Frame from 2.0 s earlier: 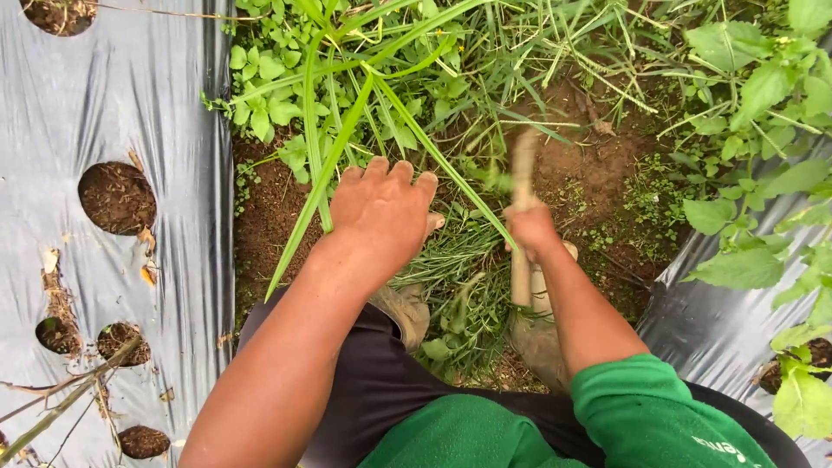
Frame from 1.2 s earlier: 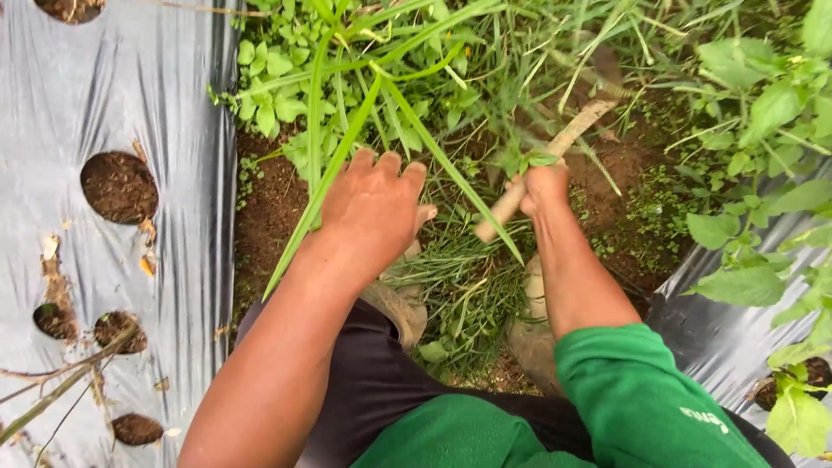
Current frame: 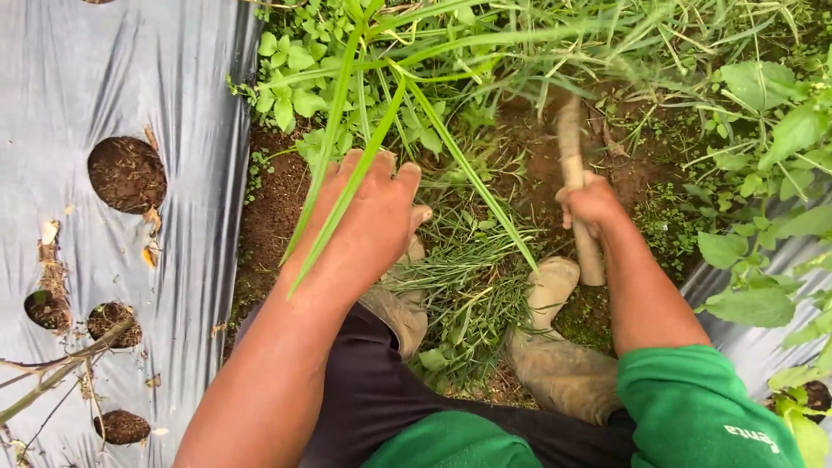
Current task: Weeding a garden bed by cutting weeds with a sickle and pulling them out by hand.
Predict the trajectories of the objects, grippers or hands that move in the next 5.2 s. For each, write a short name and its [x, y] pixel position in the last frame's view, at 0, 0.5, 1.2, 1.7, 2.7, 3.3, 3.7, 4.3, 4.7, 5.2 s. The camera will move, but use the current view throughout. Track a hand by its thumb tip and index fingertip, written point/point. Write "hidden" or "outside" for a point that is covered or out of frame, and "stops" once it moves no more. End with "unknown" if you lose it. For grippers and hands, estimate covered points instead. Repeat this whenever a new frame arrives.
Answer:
sickle with wooden handle: [572, 162] [540, 181] [602, 159] [551, 167] [569, 163] [601, 178] [597, 199] [602, 178] [612, 157] [539, 161]
left hand: [425, 211]/[403, 180] [411, 205]/[398, 177] [392, 196]/[390, 176] [421, 199]/[407, 174] [452, 201]/[443, 172] [462, 220]/[451, 184] [476, 210]/[462, 176] [487, 193]/[475, 161] [484, 193]/[472, 160] [473, 193]/[467, 158]
right hand: [557, 197]/[564, 187] [550, 225]/[552, 211] [579, 195]/[589, 180] [525, 179]/[530, 181] [549, 189]/[569, 186] [554, 203]/[561, 202] [555, 219]/[556, 224] [576, 175]/[561, 185] [589, 165]/[577, 171] [526, 174]/[529, 182]

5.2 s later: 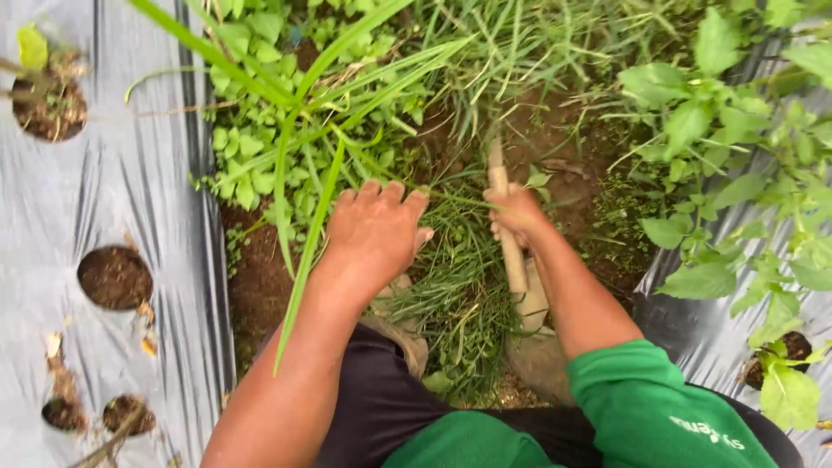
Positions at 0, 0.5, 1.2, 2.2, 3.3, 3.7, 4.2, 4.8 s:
sickle with wooden handle: [498, 175] [543, 144] [496, 156] [528, 148] [514, 120] [516, 125] [510, 119] [544, 103]
left hand: [427, 232]/[417, 200] [421, 234]/[413, 199] [419, 234]/[411, 198] [411, 238]/[408, 200] [402, 247]/[399, 206] stops
right hand: [488, 190]/[493, 196] [520, 146]/[520, 153] [485, 173]/[488, 175] [511, 180]/[517, 176] [499, 139]/[502, 142] [508, 140]/[510, 139] [499, 150]/[506, 147] [517, 132]/[515, 132]

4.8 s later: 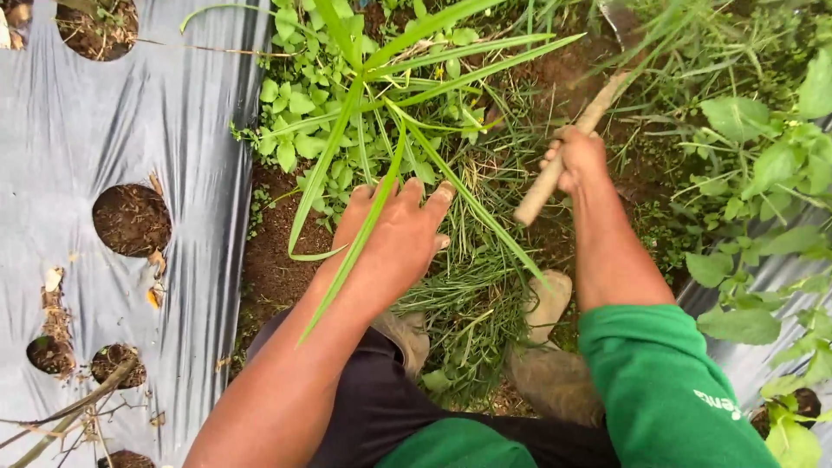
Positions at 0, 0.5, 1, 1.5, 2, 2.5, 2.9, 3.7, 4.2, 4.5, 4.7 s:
sickle with wooden handle: [588, 120] [572, 125] [569, 155] [541, 180] [604, 136] [581, 150] [582, 165] [526, 199] [551, 158] [559, 139] [494, 161]
left hand: [444, 239]/[439, 196] [443, 240]/[437, 200] [445, 242]/[436, 204] [444, 237]/[433, 206] [444, 246]/[437, 208] [439, 242]/[434, 208] [439, 245]/[437, 210] [445, 245]/[435, 216] [441, 241]/[442, 210] [455, 237]/[495, 164] [428, 199]/[430, 93]
right hand: [554, 144]/[552, 144] [542, 157]/[545, 152] [555, 188]/[560, 179] [547, 207]/[544, 200] [571, 164]/[579, 160] [573, 170]/[578, 169] [581, 190]/[583, 187] [542, 220]/[540, 215] [549, 196]/[554, 190] [551, 181]/[549, 168] [494, 182]/[497, 172]

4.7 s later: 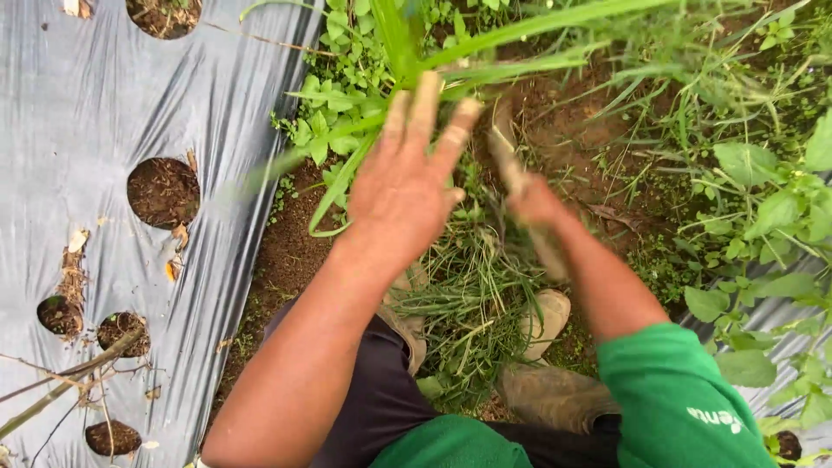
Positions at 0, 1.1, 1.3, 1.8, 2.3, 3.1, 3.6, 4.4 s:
sickle with wooden handle: [514, 175] [544, 90] [480, 161] [498, 171] [506, 181] [556, 124] [585, 130] [554, 123]
tall long-bladed grassy weed: [406, 88] [386, 121] [395, 134] [415, 176] [440, 220] [467, 261] [471, 254] [466, 262]
left hand: [455, 200]/[472, 101] [352, 174]/[365, 170] [358, 176]/[371, 176] [391, 221]/[400, 235] [446, 282]/[443, 307] [480, 334]/[472, 354] [483, 339]/[473, 359] [497, 339]/[478, 363]
right hand: [511, 196]/[514, 186] [516, 133]/[524, 135] [486, 159]/[490, 147] [499, 202]/[507, 188] [520, 188]/[518, 179] [542, 168]/[545, 154] [559, 177]/[563, 168] [525, 160]/[533, 154]

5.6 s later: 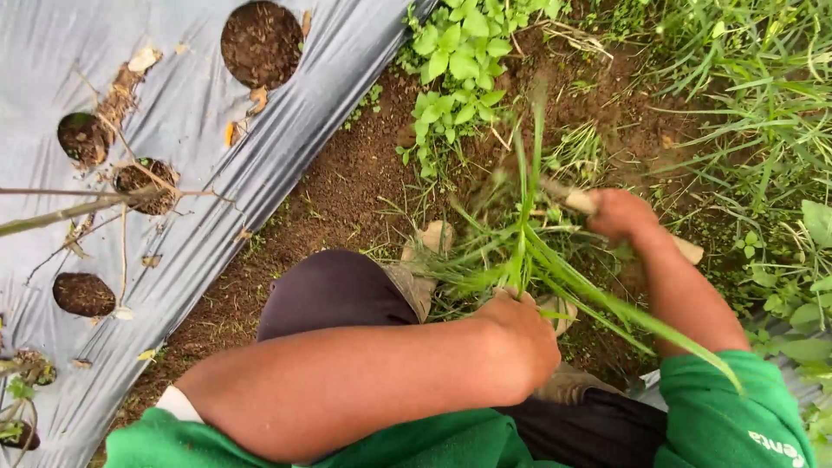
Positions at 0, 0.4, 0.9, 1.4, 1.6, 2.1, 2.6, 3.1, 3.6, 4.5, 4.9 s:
sickle with wooden handle: [572, 198] [537, 206] [519, 196] [524, 193] [561, 147] [533, 150] [540, 192] [555, 170] [549, 168] [573, 192] [569, 123]
tall long-bladed grassy weed: [523, 244] [518, 253] [511, 249] [504, 245] [501, 246] [500, 244] [504, 250] [507, 243] [506, 242] [531, 236] [538, 218]
left hand: [508, 365]/[536, 351] [512, 382]/[548, 344] [514, 391]/[544, 361] [526, 398]/[553, 367] [535, 403]/[555, 368] [526, 400]/[554, 370] [531, 411]/[559, 365] [537, 407]/[560, 367] [535, 396]/[557, 364] [523, 366]/[551, 338] [565, 299]/[577, 270]
right hand: [595, 222]/[588, 218] [556, 216]/[553, 210] [539, 211]/[534, 212] [540, 214]/[534, 212] [533, 183]/[542, 167] [535, 190]/[537, 179] [560, 205]/[560, 205] [567, 197]/[562, 188] [570, 194]/[563, 193] [597, 203]/[589, 201] [577, 161]/[579, 152]

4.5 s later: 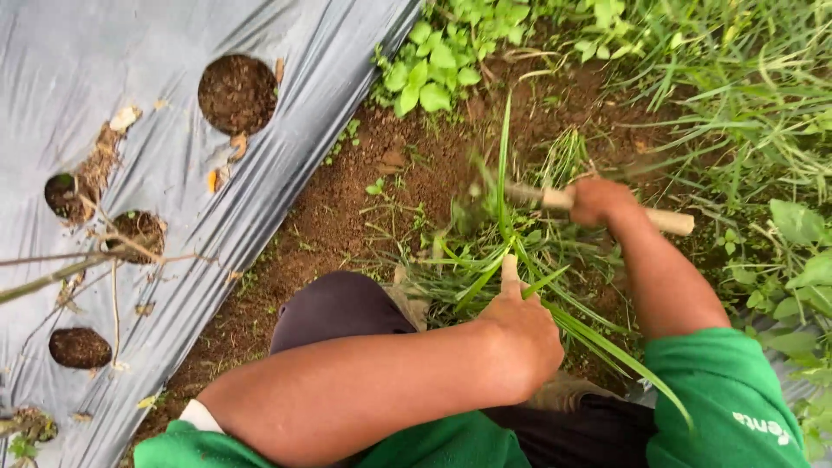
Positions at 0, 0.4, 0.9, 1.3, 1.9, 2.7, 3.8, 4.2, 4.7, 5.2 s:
sickle with wooden handle: [553, 198] [543, 132] [561, 91] [551, 91] [621, 37] [557, 80] [507, 181] [491, 142] [482, 159] [526, 160]
tall long-bladed grassy weed: [511, 250] [516, 232] [517, 226] [515, 228] [511, 233] [506, 237] [496, 253] stops
left hand: [513, 380]/[539, 348] [548, 311]/[559, 280] [546, 298]/[559, 264] [541, 308]/[561, 268] [553, 312]/[565, 273] [535, 326]/[561, 282] [514, 333]/[547, 296] [511, 345]/[551, 299] [519, 355]/[556, 303] [518, 359]/[553, 302]
right hand: [576, 208]/[569, 206] [554, 168]/[555, 160] [555, 138]/[556, 121] [554, 133]/[552, 119] [571, 84]/[578, 78] [529, 131]/[533, 121] [529, 188]/[524, 193] [515, 161]/[511, 159] [508, 177]/[500, 172] [550, 178]/[542, 174]

